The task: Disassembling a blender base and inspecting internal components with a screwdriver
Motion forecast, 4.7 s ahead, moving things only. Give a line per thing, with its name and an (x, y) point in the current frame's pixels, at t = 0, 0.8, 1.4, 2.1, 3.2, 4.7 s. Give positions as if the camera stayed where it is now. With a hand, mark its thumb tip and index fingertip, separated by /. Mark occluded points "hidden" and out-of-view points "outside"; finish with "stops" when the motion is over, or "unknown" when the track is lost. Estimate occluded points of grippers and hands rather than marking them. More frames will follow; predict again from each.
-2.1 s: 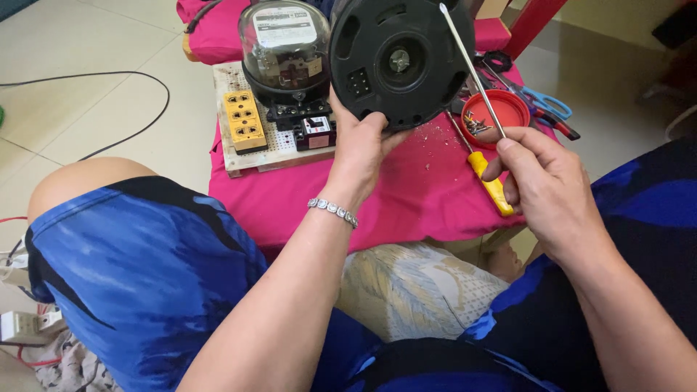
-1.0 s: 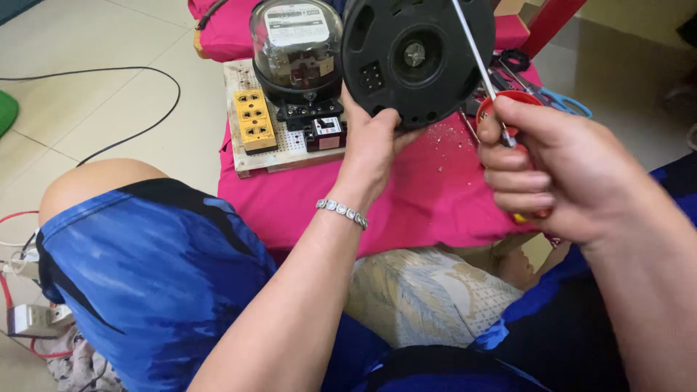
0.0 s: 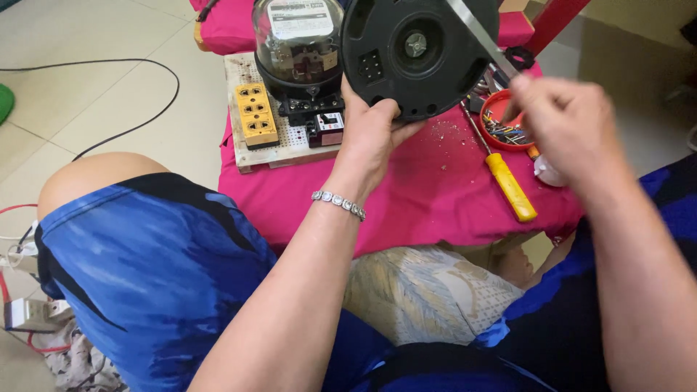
red-handled screwdriver: (503, 65) (478, 92) (449, 183) stops
blue-handled screwdriver: (533, 81) (533, 81) (533, 81) (533, 81) (562, 43) (491, 112)
left hand: (395, 109)/(363, 59) (394, 110)/(364, 59) (394, 113)/(368, 63) (403, 106)/(376, 61) (400, 104)/(377, 63) (392, 116)/(359, 62)
right hand: (519, 83)/(512, 121) (496, 118)/(484, 163) (464, 160)/(481, 175) (515, 134)/(522, 135) (591, 80)/(573, 76) (516, 127)/(487, 117)

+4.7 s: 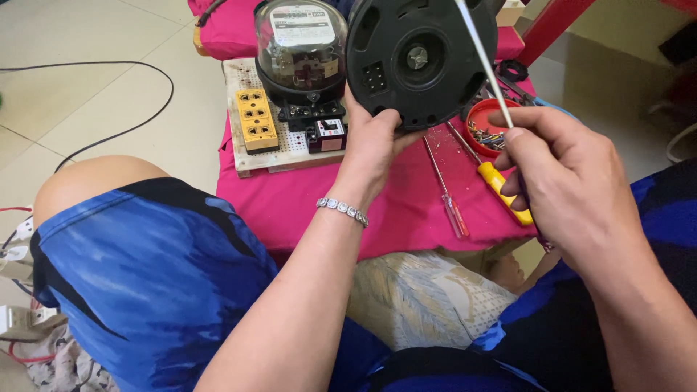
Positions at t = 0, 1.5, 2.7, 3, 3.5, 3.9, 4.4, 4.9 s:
round black base cover: (419, 58) (423, 57) (422, 55) (425, 53) (425, 49) (428, 44) (433, 45) (440, 55)
blue-handled screwdriver: (505, 114) (493, 168) (519, 128) (498, 97) (501, 96) (500, 95) (509, 97) (521, 102)
left hand: (395, 121)/(362, 68) (399, 118)/(368, 71) (398, 116)/(376, 65) (399, 115)/(332, 66) (399, 112)/(329, 67) (404, 111)/(339, 38) (401, 110)/(346, 32) (377, 73)/(329, 41)
right hand: (518, 133)/(489, 124) (498, 192)/(489, 177) (494, 119)/(492, 115) (473, 70)/(488, 45) (471, 82)/(495, 36) (467, 79)/(496, 33) (479, 76)/(505, 36) (497, 83)/(505, 56)

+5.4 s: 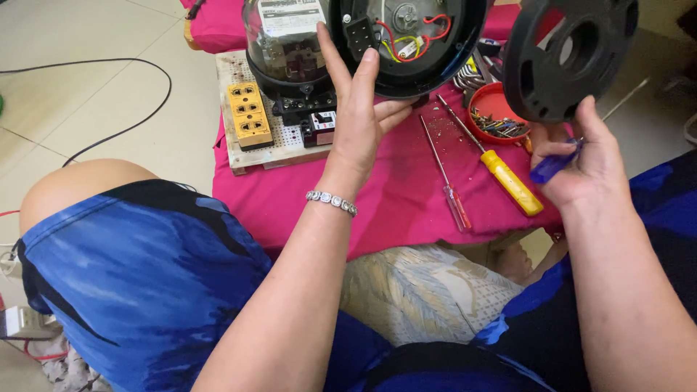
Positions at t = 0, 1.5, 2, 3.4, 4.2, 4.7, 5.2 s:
blender jar with black base housing: (407, 24) (411, 26) (414, 28) (431, 32) (467, 56) (446, 50) (444, 56)
round black base cover: (571, 52) (517, 82) (525, 53) (549, 72) stops
blue-handled screwdriver: (588, 131) (520, 98) (544, 70) (501, 86) (564, 79) (537, 88) (521, 97)
left hand: (369, 59)/(320, 26) (393, 91)/(324, 29) (393, 91)/(324, 30) (411, 99)/(347, 41) (469, 133)/(395, 67) (380, 84)/(366, 49) (380, 85)/(364, 47)
right hand: (587, 97)/(566, 94) (514, 126)/(515, 103) (532, 83)/(535, 66) (478, 77)/(474, 58) (544, 71)/(530, 48) (513, 71)/(512, 37) (524, 71)/(497, 65)

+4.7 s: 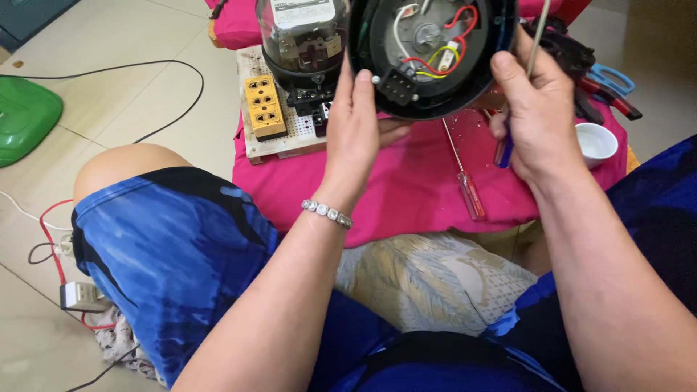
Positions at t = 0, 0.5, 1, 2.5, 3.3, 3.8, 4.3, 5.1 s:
blue-handled screwdriver: (528, 76) (510, 87) (505, 92) (506, 90) (438, 99) (450, 100) (449, 101) hidden
right hand: (500, 59)/(502, 25) (509, 60)/(488, 54) (511, 57)/(487, 56) (508, 57)/(485, 59) (400, 112)/(409, 72) (403, 110)/(412, 74) (403, 114)/(411, 77) (442, 75)/(453, 45)

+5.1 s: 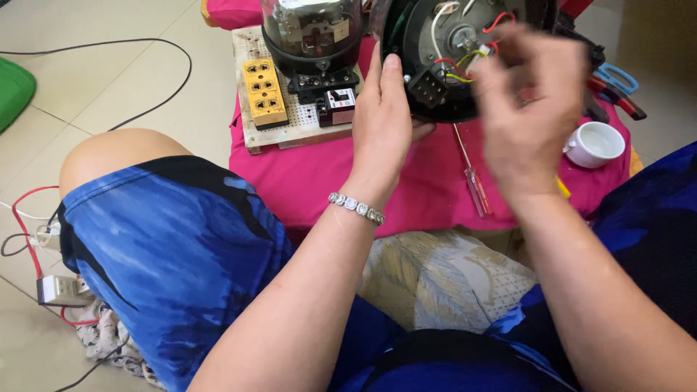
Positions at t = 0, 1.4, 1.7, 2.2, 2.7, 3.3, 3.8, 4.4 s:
blender jar with black base housing: (463, 41) (466, 48) (467, 50) (467, 52) (469, 46) (460, 16) stops
blue-handled screwdriver: hidden (550, 85) (550, 87) (547, 88) (550, 93) (527, 75) (521, 72) (519, 74)
left hand: (391, 61)/(385, 38) (430, 63)/(400, 41) (428, 67)/(395, 44) (423, 68)/(400, 43) (394, 53)/(389, 42) (355, 44)/(396, 19) (373, 39)/(396, 12) (374, 37)/(395, 10)
right hand: (483, 66)/(500, 33) (544, 65)/(522, 68) (542, 66)/(520, 69) (543, 67)/(522, 70) (550, 60)/(532, 69) (518, 29)/outside (510, 28)/outside (507, 29)/outside

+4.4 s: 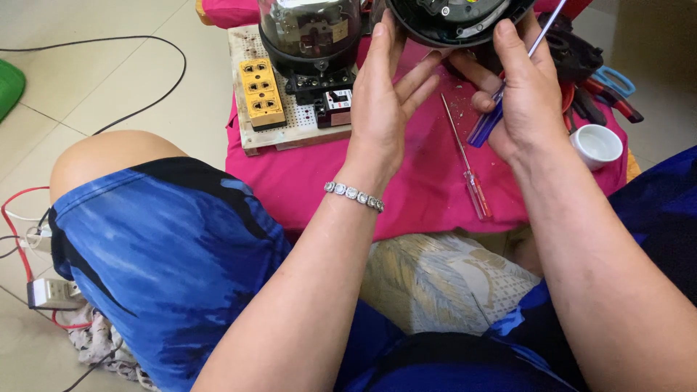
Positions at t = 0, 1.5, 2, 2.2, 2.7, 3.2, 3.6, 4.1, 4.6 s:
blender jar with black base housing: (457, 13) (452, 37) (459, 43) stops
blue-handled screwdriver: (517, 73) (520, 99) (509, 72) (504, 66) (500, 70) (501, 66) (488, 68) (509, 78) (499, 82)
left hand: (376, 35)/(396, 9) (442, 69)/(386, 31) (446, 90)/(381, 53) (447, 90)/(380, 53) (447, 90)/(377, 58) (447, 91)/(381, 55) stops
right hand: (507, 28)/outside (488, 91)/(492, 59) (465, 54)/(476, 86) (467, 54)/(474, 77) (472, 72)/(481, 65) (485, 69)/(485, 49) (464, 80)/(450, 47) (478, 77)/(475, 61) (474, 80)/(472, 49)

